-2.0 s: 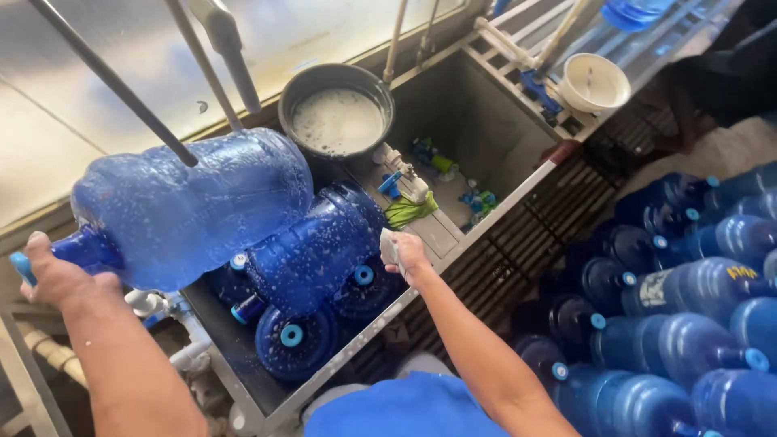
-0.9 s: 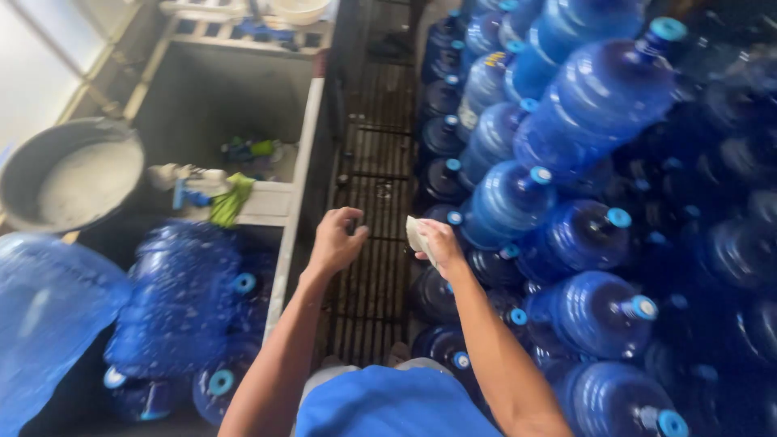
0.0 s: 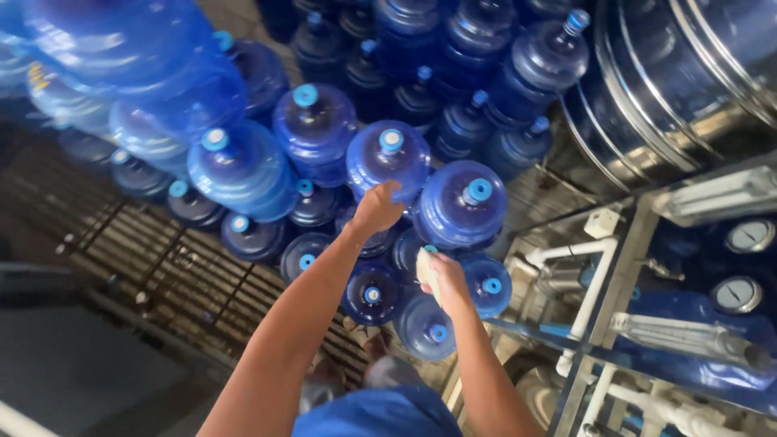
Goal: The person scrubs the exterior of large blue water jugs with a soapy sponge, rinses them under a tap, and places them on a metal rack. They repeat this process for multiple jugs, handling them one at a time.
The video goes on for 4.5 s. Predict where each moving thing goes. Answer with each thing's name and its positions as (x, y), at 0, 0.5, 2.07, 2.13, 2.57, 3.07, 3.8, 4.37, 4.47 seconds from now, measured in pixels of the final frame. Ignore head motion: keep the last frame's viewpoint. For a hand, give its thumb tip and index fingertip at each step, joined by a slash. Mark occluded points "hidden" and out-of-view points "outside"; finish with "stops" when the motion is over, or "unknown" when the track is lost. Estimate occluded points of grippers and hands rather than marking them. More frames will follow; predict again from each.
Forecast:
white sponge: (425, 267) (501, 300) outside outside outside outside hidden hidden hidden
dark blue jug with labelled cap: (388, 164) (422, 157) outside outside outside outside outside hidden hidden
left hand: (399, 203)/(398, 186) (432, 154)/(427, 140) unknown
right hand: (431, 260)/(422, 253) (507, 294)/(499, 284) outside outside outside outside unknown

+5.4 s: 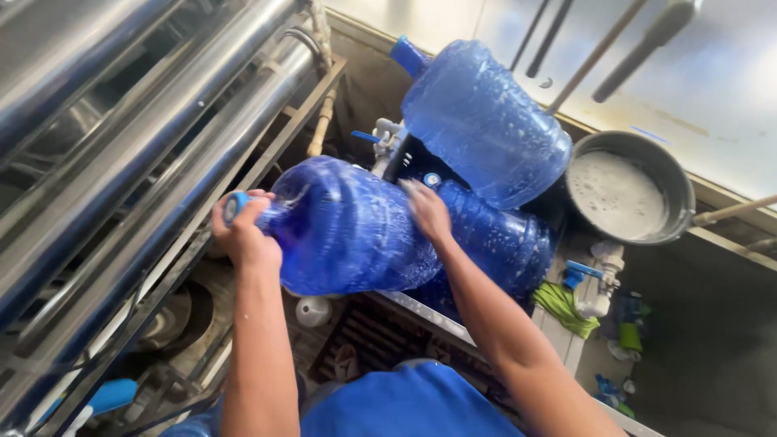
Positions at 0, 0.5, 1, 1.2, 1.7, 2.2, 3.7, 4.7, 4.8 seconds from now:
white sponge: (409, 189) (374, 199) (329, 211) (335, 213) (349, 216) (362, 220) (462, 277) (423, 299) (397, 315)
dark blue jug with labelled cap: (350, 228) (334, 231) (318, 213) (285, 203) (270, 190) (281, 195) (426, 204) (381, 195) (383, 188)
left hand: (267, 202)/(241, 196) (321, 210)/(292, 194) (254, 192)/(229, 192) (279, 212)/(255, 193) (267, 197)/(239, 181) (226, 173)/(209, 176) (363, 181)/(371, 143) (406, 93)/(405, 81) (406, 63)/(393, 40)
right hand: (410, 188)/(403, 185) (340, 178)/(325, 164) (334, 211)/(333, 190) (340, 178)/(329, 162) (303, 202)/(295, 177) (346, 224)/(360, 203) (476, 263)/(459, 261) (425, 291)/(418, 296) (417, 299)/(406, 299)

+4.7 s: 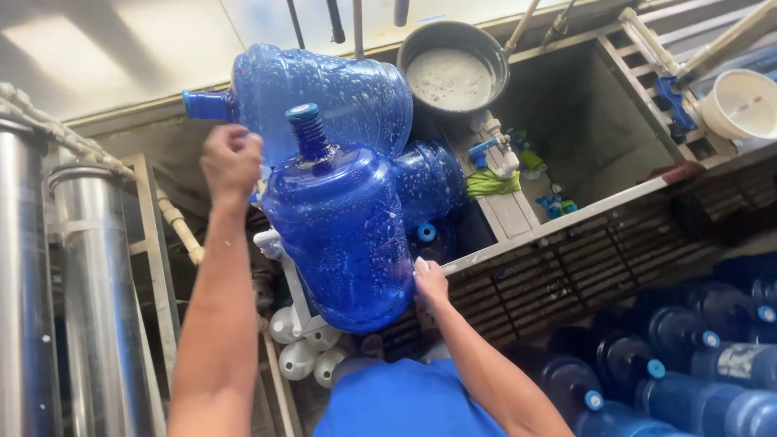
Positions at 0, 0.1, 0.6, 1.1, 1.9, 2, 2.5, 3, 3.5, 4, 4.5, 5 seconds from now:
light blue water jug: (318, 100) (323, 99) (341, 112) (365, 106) (406, 126) stops
white sponge: (420, 267) (418, 298) (405, 334) (412, 321) (607, 359) (633, 373) outside outside outside outside outside outside
dark blue jug with labelled cap: (340, 237) (342, 233) (339, 235) (347, 223) (432, 244) stops
dark blue water jug: hidden hidden hidden hidden outside outside outside outside outside outside outside (732, 112)
blue jug cap: hidden hidden hidden hidden outside outside outside outside outside outside outside (517, 165)
left hand: (251, 137)/(237, 127) (221, 111)/(185, 102) (224, 126)/(218, 126) (263, 137)/(238, 133) (677, 328)/(680, 326) (723, 346)/(726, 345) outside outside outside outside outside (706, 123)/(686, 97)
right hand: (416, 260)/(414, 269) (418, 272)/(410, 280) (414, 298)/(393, 297) (421, 293)/(409, 295) (630, 352)/(622, 344) (660, 367)/(650, 359) outside outside outside outside outside outside

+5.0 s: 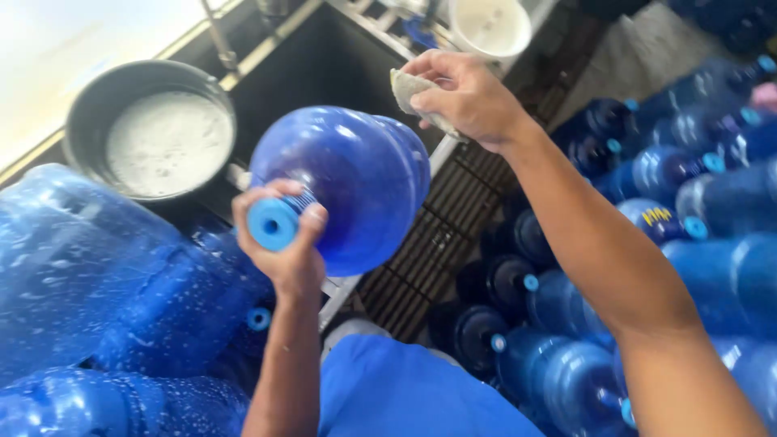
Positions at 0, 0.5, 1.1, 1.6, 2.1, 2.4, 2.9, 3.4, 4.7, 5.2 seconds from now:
white sponge: (415, 95) (232, 152) (221, 209) (353, 151) (314, 140) (291, 233) (344, 182) (342, 143) (352, 160) (394, 170)
dark blue water jug: (340, 185) (319, 183) (337, 163) (372, 185) (377, 198) (374, 186) (372, 209) (381, 184) (363, 189) (365, 194)
blue jug cap: (273, 225) (350, 272) (349, 292) (354, 314) (332, 342) (306, 297) (329, 369) (321, 353) (304, 375) (310, 383)
left hand: (322, 209)/(279, 197) (345, 235)/(312, 223) (318, 222)/(303, 243) (344, 260)/(337, 283) (368, 279)/(346, 300) (338, 243)/(325, 267) (339, 308)/(338, 340) (355, 272)/(340, 303) (318, 283)/(314, 309) (315, 301)/(312, 322)
right hand: (411, 105)/(397, 84) (208, 147)/(198, 132) (225, 184)/(204, 188) (362, 136)/(348, 132) (340, 130)/(323, 128) (351, 202)/(328, 203) (376, 164)/(354, 155) (368, 123)/(354, 126) (379, 136)/(359, 126) (396, 135)/(387, 131)

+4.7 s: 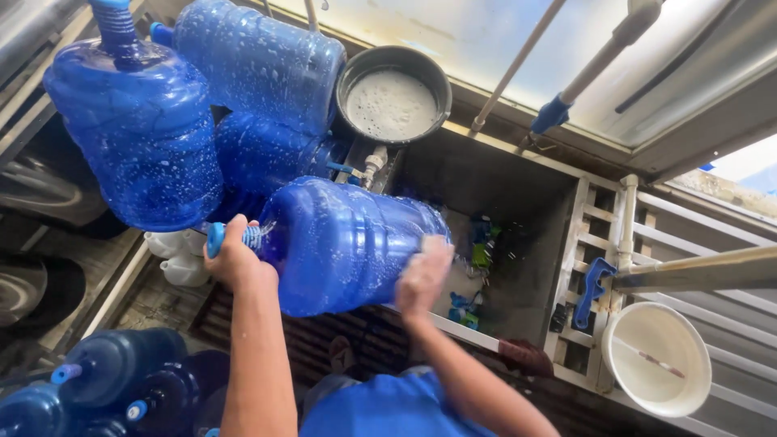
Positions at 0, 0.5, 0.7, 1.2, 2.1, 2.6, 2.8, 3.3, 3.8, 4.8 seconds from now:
white sponge: (432, 248) (442, 293) (449, 260) (399, 101) stops
dark blue water jug: (350, 246) (355, 253) (355, 253) (395, 255) (440, 275) (500, 250) (534, 252) (527, 257) (513, 259) (518, 267)
blue jug cap: (216, 239) (215, 243) (250, 242) (293, 244) (393, 260) (485, 206) (534, 170) (563, 152) (560, 153) (552, 180)
blue tap nozzle cover: (550, 115) (550, 115) (550, 115) (550, 115) (597, 172) (618, 197) (628, 260) (648, 381) stops
small black cutter: (559, 318) (559, 318) (559, 318) hidden hidden hidden hidden (592, 323) (588, 177) (580, 206)
left hand: (244, 220)/(224, 221) (237, 223)/(223, 225) (279, 248)/(265, 222) (335, 254)/(317, 223) (433, 266)/(422, 245) (521, 220)/(513, 198) (563, 187)/(556, 169) (591, 154)/(576, 152) (565, 144)/(577, 149) (553, 217)/(561, 138)
right hand: (413, 254)/(419, 233) (447, 279)/(453, 271) (456, 249)/(452, 255) (533, 120)/(503, 118) (584, 91)/(568, 117) (615, 184)/(607, 190) (656, 293)/(657, 289) (575, 322)/(587, 328) (589, 173)/(582, 179) (579, 174)/(570, 207)

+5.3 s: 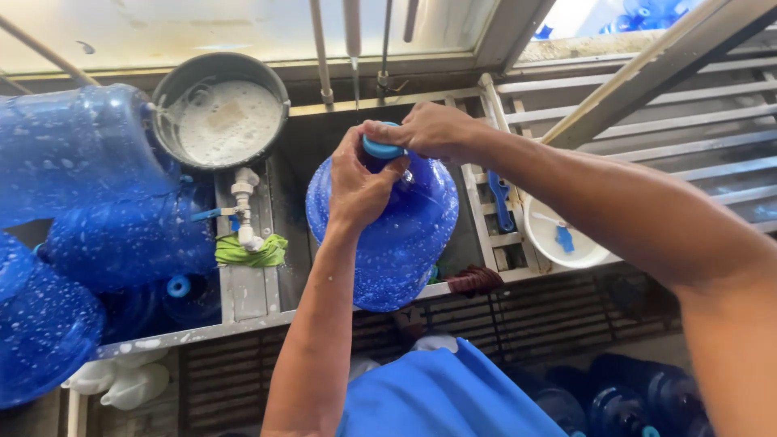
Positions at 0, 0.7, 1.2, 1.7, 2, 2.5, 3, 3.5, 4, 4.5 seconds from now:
dark blue water jug: (386, 228) (385, 205) (389, 149) (351, 154) (343, 157) (342, 154) (336, 155) (349, 160) (380, 200) (359, 178)
blue jug cap: (384, 143) (552, 209) (558, 204) stops
left hand: (407, 159)/(387, 130) (386, 119)/(358, 109) (367, 72)/(360, 65) (303, 116)/(281, 98) (286, 125)/(260, 112) (254, 131)/(217, 131) (299, 158)/(261, 143) (213, 221)/(204, 224) (345, 214)/(368, 221) (327, 180)/(327, 183)
right hand: (369, 132)/(413, 162) (549, 207)/(559, 195) (470, 176)/(491, 158) (433, 164)/(412, 169) (430, 168)/(408, 168) (425, 163)/(405, 161) (413, 159)/(398, 158) (436, 117)/(422, 132) (415, 199)/(414, 171) (380, 192)/(384, 176)

